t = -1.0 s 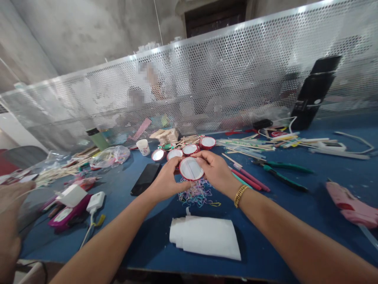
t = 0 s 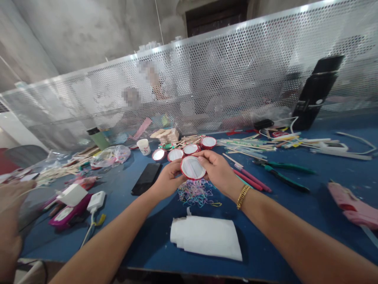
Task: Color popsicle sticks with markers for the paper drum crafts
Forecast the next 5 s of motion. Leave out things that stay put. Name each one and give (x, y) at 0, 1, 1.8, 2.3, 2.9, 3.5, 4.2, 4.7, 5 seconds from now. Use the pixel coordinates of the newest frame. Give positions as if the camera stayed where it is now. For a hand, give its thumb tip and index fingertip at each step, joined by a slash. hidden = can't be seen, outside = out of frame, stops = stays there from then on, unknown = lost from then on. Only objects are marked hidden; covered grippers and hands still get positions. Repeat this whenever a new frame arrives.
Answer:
left hand: (195, 175)/(196, 172) (183, 159)/(186, 162) (185, 161)/(185, 162) (184, 161)/(184, 163) (183, 162)/(186, 159) (192, 173)/(188, 154) (193, 175)/(184, 153) (190, 175)/(184, 157) (190, 176)/(186, 157)

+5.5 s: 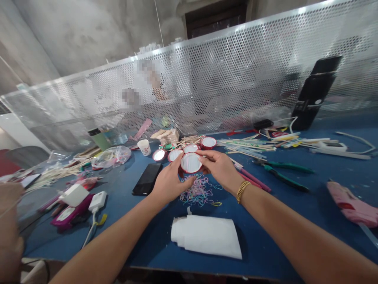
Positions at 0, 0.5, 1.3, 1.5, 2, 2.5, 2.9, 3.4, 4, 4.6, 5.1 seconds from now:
left hand: (194, 177)/(183, 154) (192, 174)/(185, 154) (194, 178)/(186, 155) (194, 175)/(185, 155) (193, 175)/(188, 154) (192, 175)/(190, 154) (196, 177)/(189, 158) (188, 167)/(186, 173) (183, 160)/(186, 160) stops
right hand: (198, 158)/(195, 152) (197, 159)/(193, 154) (201, 154)/(194, 151) (199, 156)/(193, 151) (199, 157)/(193, 151) (199, 157)/(194, 152) (198, 159)/(194, 157) (196, 156)/(196, 166) (194, 158)/(197, 168) stops

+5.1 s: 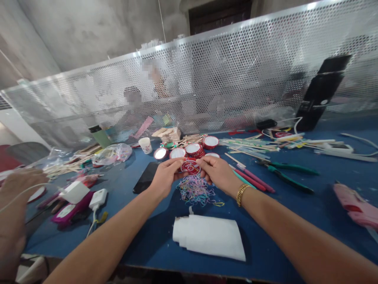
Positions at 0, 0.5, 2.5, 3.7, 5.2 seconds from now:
left hand: (186, 159)/(188, 161) (196, 174)/(190, 151) (191, 168)/(189, 154) (187, 161)/(188, 149) (193, 168)/(193, 164)
right hand: (196, 161)/(199, 170) (198, 159)/(202, 170) (195, 161)/(198, 172) (199, 162)/(197, 152) (200, 159)/(197, 161)

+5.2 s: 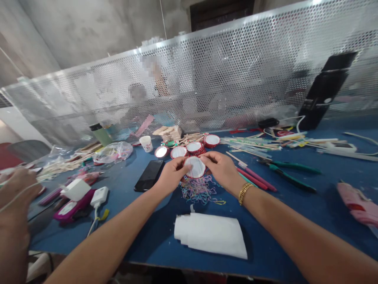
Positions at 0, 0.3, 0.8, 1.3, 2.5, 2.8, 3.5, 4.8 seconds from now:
red and white paper drum disc: (194, 167) (194, 166) (209, 159) (213, 160) stops
left hand: (194, 166)/(194, 162) (191, 163)/(192, 158) (198, 174)/(197, 164) (205, 182)/(211, 171) (199, 170)/(196, 187) (180, 155)/(176, 166) (195, 180)/(194, 183) (201, 194)/(203, 171)
right hand: (201, 157)/(199, 159) (201, 159)/(199, 159) (217, 154)/(214, 151) (219, 155)/(216, 151) (197, 170)/(184, 171) (221, 133)/(220, 146) (204, 150)/(194, 154) (218, 141)/(213, 144)

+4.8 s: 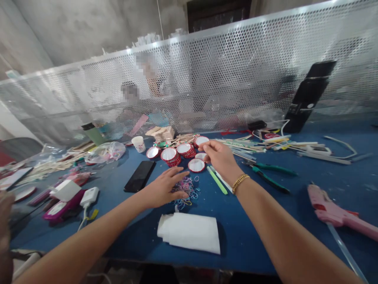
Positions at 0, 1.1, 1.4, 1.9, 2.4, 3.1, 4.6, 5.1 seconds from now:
red and white paper drum disc: (197, 166) (197, 166) (197, 166) (197, 166) (199, 166) (190, 168) (186, 166) (186, 166)
left hand: (186, 196)/(190, 174) (188, 197)/(189, 200) (187, 195)/(188, 200) (186, 197)/(192, 193) (192, 172)/(195, 169) (191, 168)/(193, 165) (169, 166)/(174, 157) (177, 172)/(182, 170)
right hand: (203, 146)/(199, 148) (188, 182)/(177, 180) (188, 173)/(193, 179) (195, 154)/(191, 154) (210, 146)/(208, 149) (214, 143)/(212, 146) (236, 154)/(237, 156) (227, 159)/(234, 160)

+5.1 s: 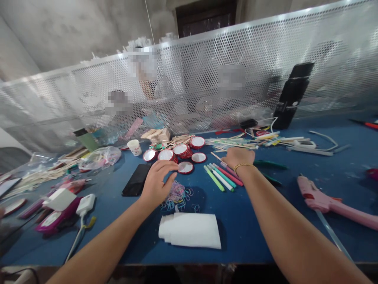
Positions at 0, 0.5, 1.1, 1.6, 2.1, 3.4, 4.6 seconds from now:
wooden popsicle stick: (219, 158) (220, 157) (171, 167) (176, 172) (171, 169) (175, 171) (175, 174)
left hand: (176, 173)/(180, 170) (178, 174)/(182, 174) (180, 174)/(177, 167) (170, 166)/(171, 177) (175, 169)/(172, 172) (176, 169)/(173, 177) (176, 173)/(171, 176)
right hand: (223, 158)/(229, 158) (225, 161)/(228, 158) (182, 172)/(180, 175) (182, 176)/(183, 179) (178, 170)/(178, 174) (182, 170)/(182, 174) (177, 176)/(178, 178)

